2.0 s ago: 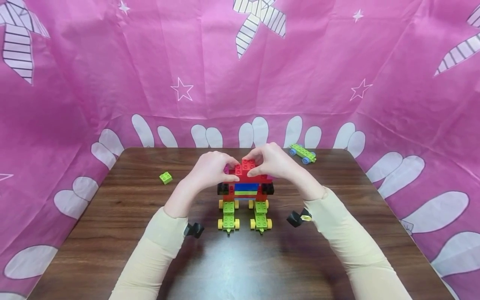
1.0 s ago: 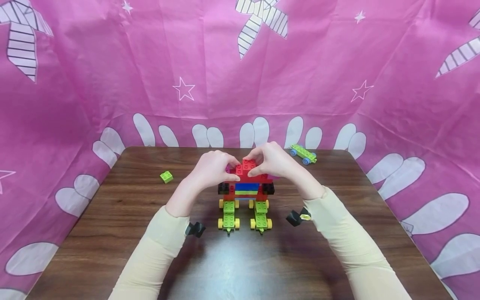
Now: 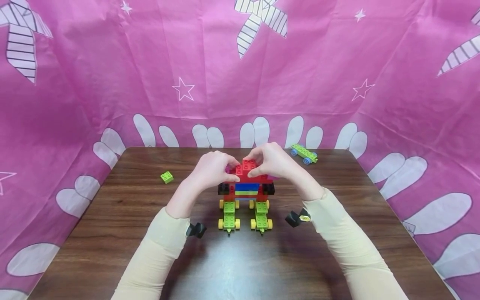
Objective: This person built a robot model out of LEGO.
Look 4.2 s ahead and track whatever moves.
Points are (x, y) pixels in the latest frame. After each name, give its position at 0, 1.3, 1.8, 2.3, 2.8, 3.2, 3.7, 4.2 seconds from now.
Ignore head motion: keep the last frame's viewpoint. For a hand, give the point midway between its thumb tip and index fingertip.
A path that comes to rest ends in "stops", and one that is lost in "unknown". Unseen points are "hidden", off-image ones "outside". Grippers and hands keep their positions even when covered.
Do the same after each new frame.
left hand: (244, 174) (244, 174) (244, 173) (225, 157) (186, 147) (176, 153) (168, 169) (169, 175)
right hand: (250, 168) (249, 169) (251, 168) (256, 168) (266, 169) (272, 171) stops

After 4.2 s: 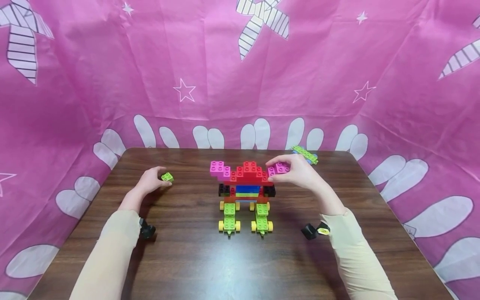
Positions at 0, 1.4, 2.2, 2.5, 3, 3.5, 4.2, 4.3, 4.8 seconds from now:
small lime green square brick: (167, 178) (177, 151) (215, 143) (233, 150) (248, 158) (250, 162) stops
left hand: (169, 176) (180, 152) (222, 143) (240, 150) (254, 158) (256, 161) stops
right hand: (273, 173) (273, 173) (272, 173) (271, 169) (264, 161) (259, 163) stops

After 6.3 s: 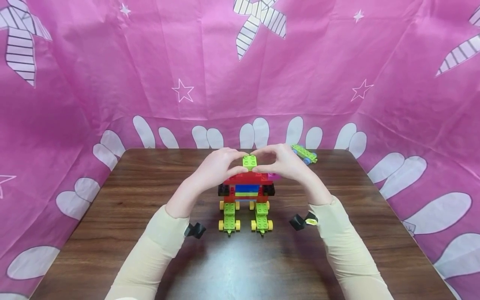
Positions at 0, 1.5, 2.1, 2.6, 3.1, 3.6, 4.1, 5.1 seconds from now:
right hand: (257, 164) (257, 165) (256, 166) (263, 155) (294, 134) (310, 137) (314, 148) (313, 157)

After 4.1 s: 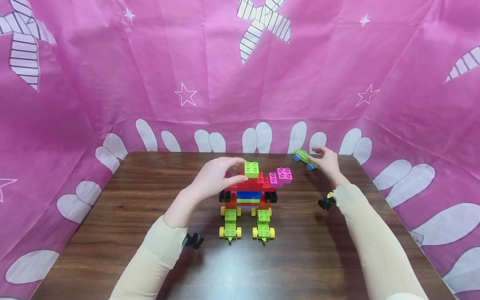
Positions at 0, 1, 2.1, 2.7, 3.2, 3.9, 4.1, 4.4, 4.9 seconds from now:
lime green car base with blue wheels: (306, 159) (304, 157) (305, 159) (303, 158) (304, 161) (302, 169) (302, 170) (303, 167) (303, 145)
right hand: (318, 153) (317, 162) (318, 165) (316, 165) (316, 168) (313, 174) (313, 175) (313, 172) (310, 150)

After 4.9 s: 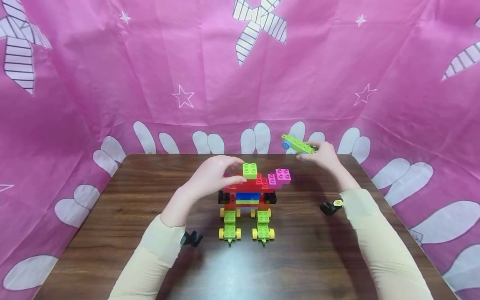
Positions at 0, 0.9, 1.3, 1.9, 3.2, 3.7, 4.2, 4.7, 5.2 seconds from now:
lime green car base with blue wheels: (299, 145) (265, 146) (257, 154) (251, 162) stops
left hand: (249, 174) (244, 169) (229, 152) (237, 153) (257, 164) stops
right hand: (308, 150) (274, 151) (266, 159) (259, 168) stops

